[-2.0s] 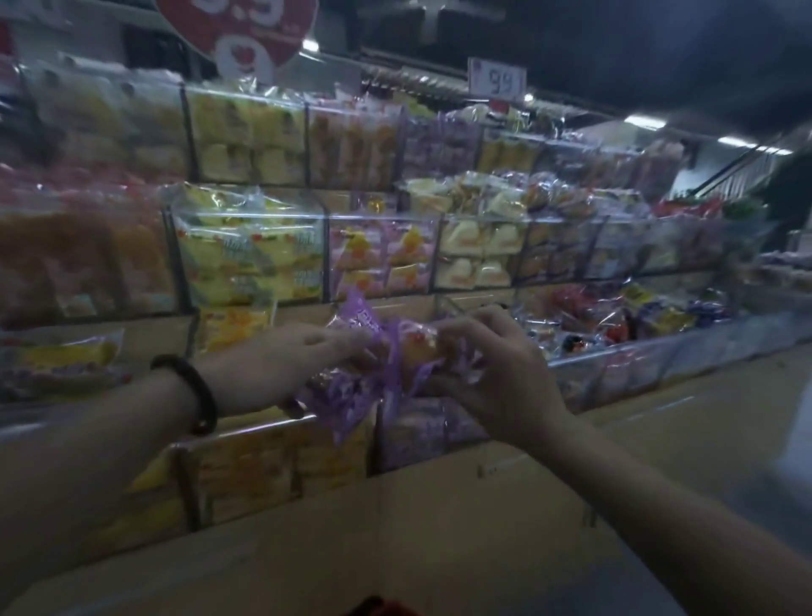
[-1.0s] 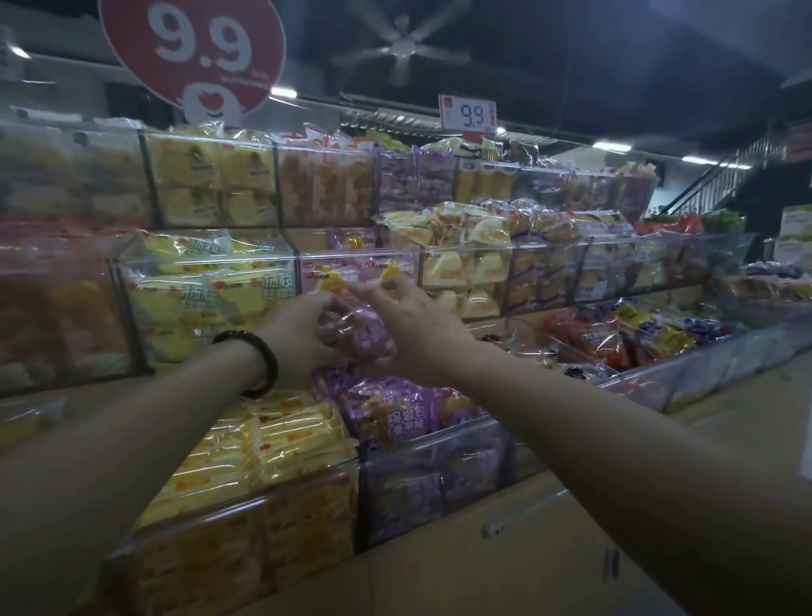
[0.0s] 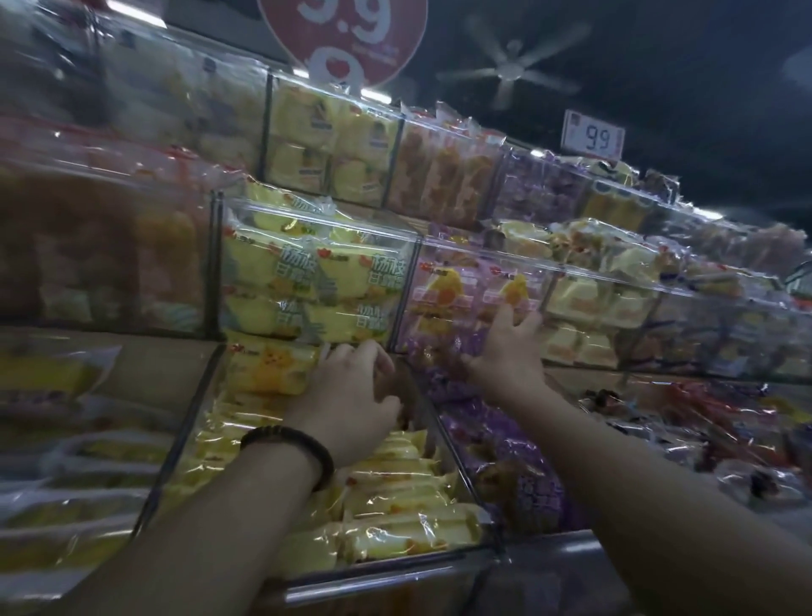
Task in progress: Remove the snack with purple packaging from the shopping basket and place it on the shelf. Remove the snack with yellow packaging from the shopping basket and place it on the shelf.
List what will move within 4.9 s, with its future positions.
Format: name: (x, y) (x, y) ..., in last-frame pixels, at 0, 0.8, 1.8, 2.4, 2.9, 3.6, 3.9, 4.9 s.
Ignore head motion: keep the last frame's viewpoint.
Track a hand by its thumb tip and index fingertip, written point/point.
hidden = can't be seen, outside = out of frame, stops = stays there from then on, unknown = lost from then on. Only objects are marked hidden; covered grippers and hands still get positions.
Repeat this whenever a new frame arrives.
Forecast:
left hand: (398, 392)/(395, 370) (478, 427)/(489, 431) outside outside outside outside outside outside
right hand: (464, 359)/(489, 326) (510, 508)/(505, 517) outside outside outside outside outside outside

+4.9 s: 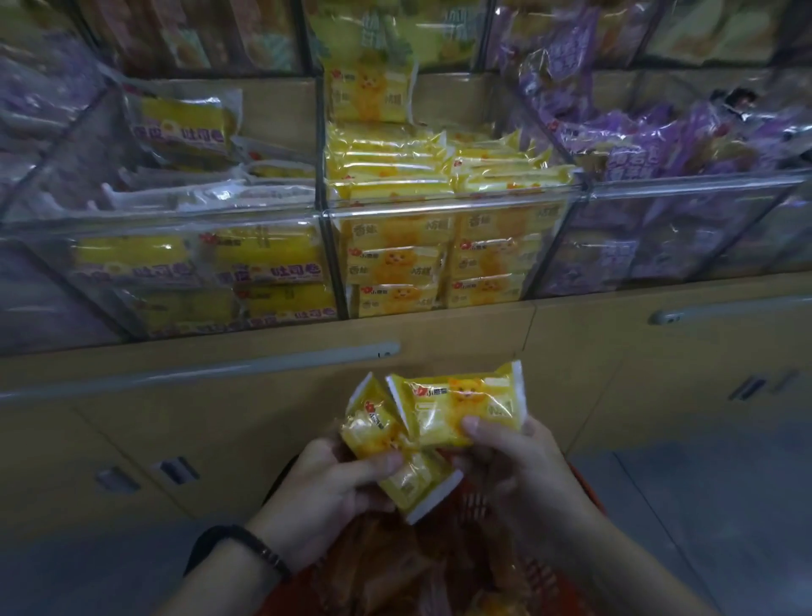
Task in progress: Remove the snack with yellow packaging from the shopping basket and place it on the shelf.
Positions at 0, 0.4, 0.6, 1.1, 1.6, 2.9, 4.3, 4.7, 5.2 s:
yellow snack packet: (396, 451) (384, 400) (385, 355) outside (356, 54) (374, 89) hidden hidden hidden
yellow snack packet: (459, 404) (473, 385) (487, 343) (492, 17) (457, 68) (433, 87) hidden hidden hidden
left hand: (403, 464)/(398, 437) (385, 410)/(377, 387) (427, 380)/(371, 332) outside (352, 46)/(343, 32) (356, 82)/(363, 68) (370, 519)/(367, 521) (352, 515)/(337, 522) (353, 522)/(339, 524)
right hand: (459, 421)/(450, 408) (486, 409)/(514, 408) (482, 398)/(498, 333) outside (466, 59)/(448, 9) (396, 92)/(389, 42) (450, 540)/(465, 551) (371, 578)/(358, 524) (349, 572)/(353, 532)

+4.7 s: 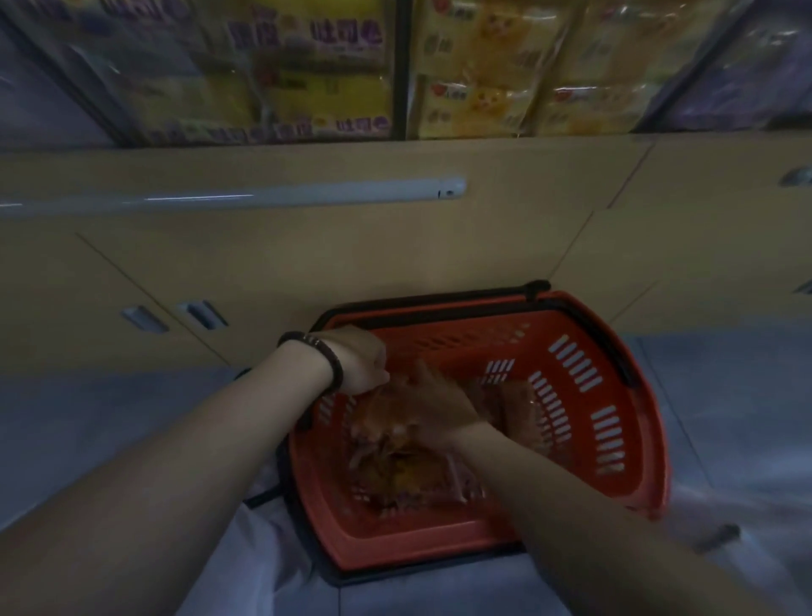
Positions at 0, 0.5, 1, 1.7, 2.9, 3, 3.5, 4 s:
yellow snack packet: hidden hidden (420, 352) (458, 287) outside outside outside outside
yellow snack packet: hidden hidden (490, 373) (561, 316) outside outside outside outside
left hand: (393, 369)/(375, 375) (396, 376)/(377, 377) (442, 378)/(441, 345) (463, 308)/(452, 291) outside outside outside outside
right hand: (404, 424)/(391, 379) (383, 417)/(385, 385) (455, 352)/(458, 361) (562, 324)/(532, 282) outside outside outside outside

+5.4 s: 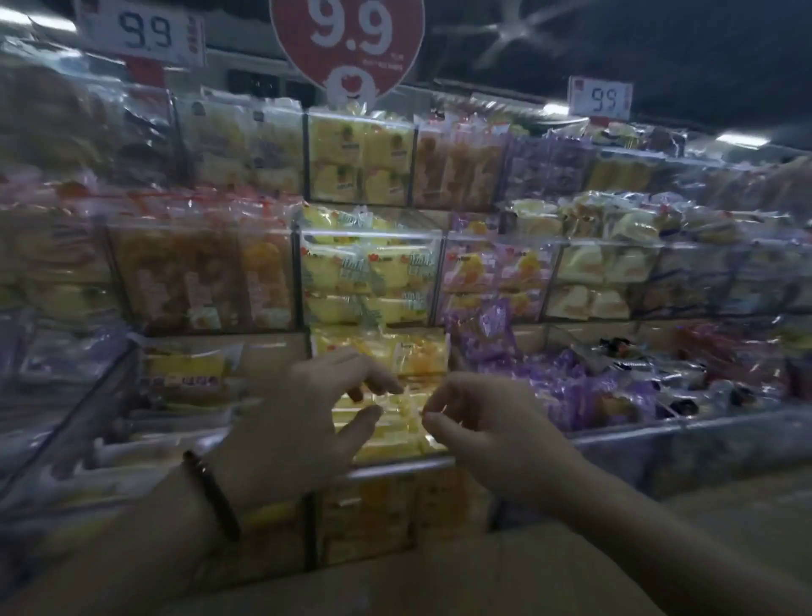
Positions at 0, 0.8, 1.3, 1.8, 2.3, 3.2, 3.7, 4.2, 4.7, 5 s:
yellow snack packet: hidden hidden hidden hidden hidden outside outside (407, 553) (425, 560) (377, 423)
yellow snack packet: hidden hidden hidden outside outside outside outside outside (489, 516) (482, 407)
left hand: (381, 417)/(403, 394) outside outside outside outside outside (419, 615)/outside (431, 608)/(412, 561) (469, 614)/(442, 530) (375, 439)/(377, 391)
right hand: (426, 416)/(427, 417) outside outside outside outside outside outside/(457, 606) outside/(500, 591) (489, 588)/(501, 505) (514, 429)/(500, 392)

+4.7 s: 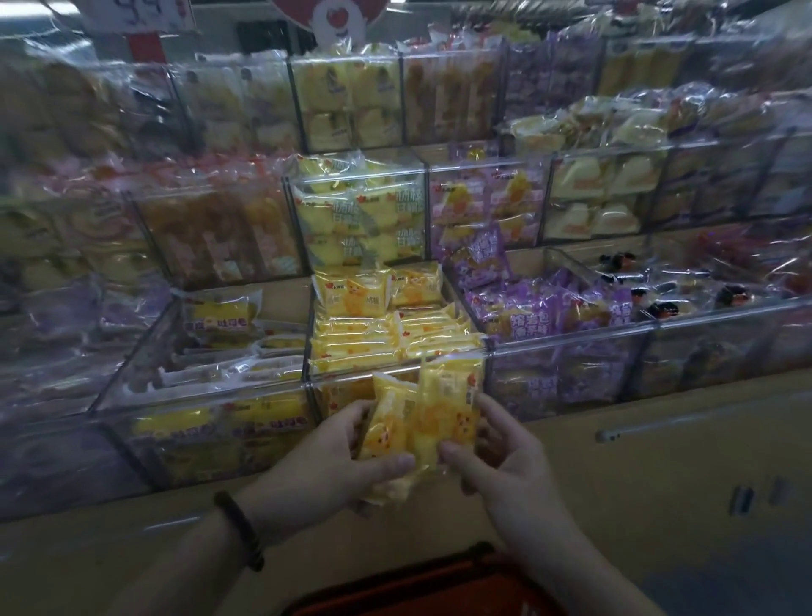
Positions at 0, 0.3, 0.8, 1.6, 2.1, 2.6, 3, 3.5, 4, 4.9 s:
yellow snack packet: (387, 432) (347, 336) (356, 291) (357, 296) (350, 295) stops
yellow snack packet: (447, 404) (440, 319) (420, 282) (419, 298) (404, 291) (415, 292) stops
left hand: (414, 463)/(404, 413) (344, 347)/(345, 311) (345, 284)/(354, 272) (353, 290)/(357, 281) (353, 310)/(353, 278) (330, 271)/(325, 245) (362, 526)/(359, 527) outside outside outside
right hand: (438, 451)/(454, 394) (465, 334)/(450, 304) (442, 281)/(412, 263) (420, 289)/(394, 283) (399, 303)/(388, 273) (408, 329)/(407, 313) (371, 496)/(380, 503) outside outside outside

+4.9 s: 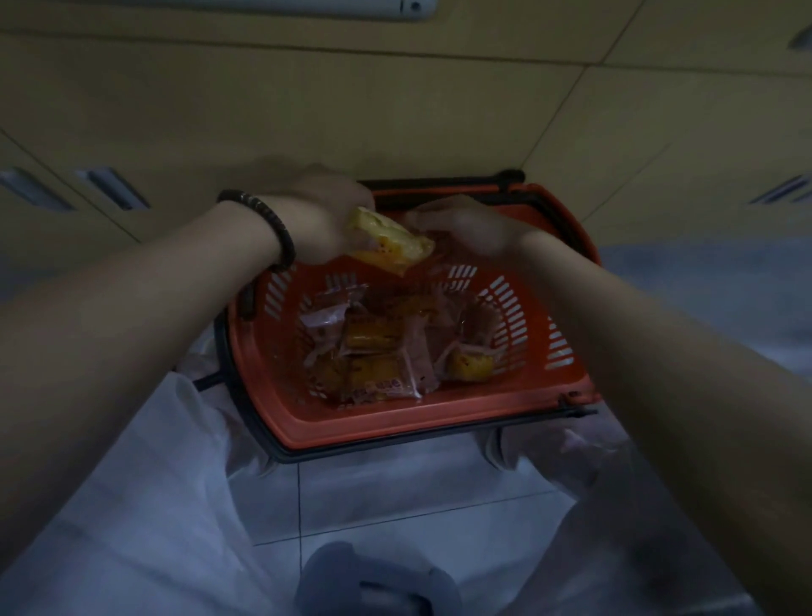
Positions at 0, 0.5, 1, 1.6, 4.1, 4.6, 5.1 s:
yellow snack packet: (390, 241) (368, 241) (353, 236) (361, 98) hidden hidden hidden
yellow toast roll packet with purple lettering: (373, 334) (373, 334) (404, 301) (472, 91) hidden hidden hidden
left hand: (379, 240)/(365, 230) (363, 227)/(348, 221) (357, 226)/(317, 232) (345, 56)/(381, 43) unknown
right hand: (404, 223)/(397, 237) (380, 343)/(382, 317) (423, 319)/(428, 310) (478, 152)/(509, 99) unknown

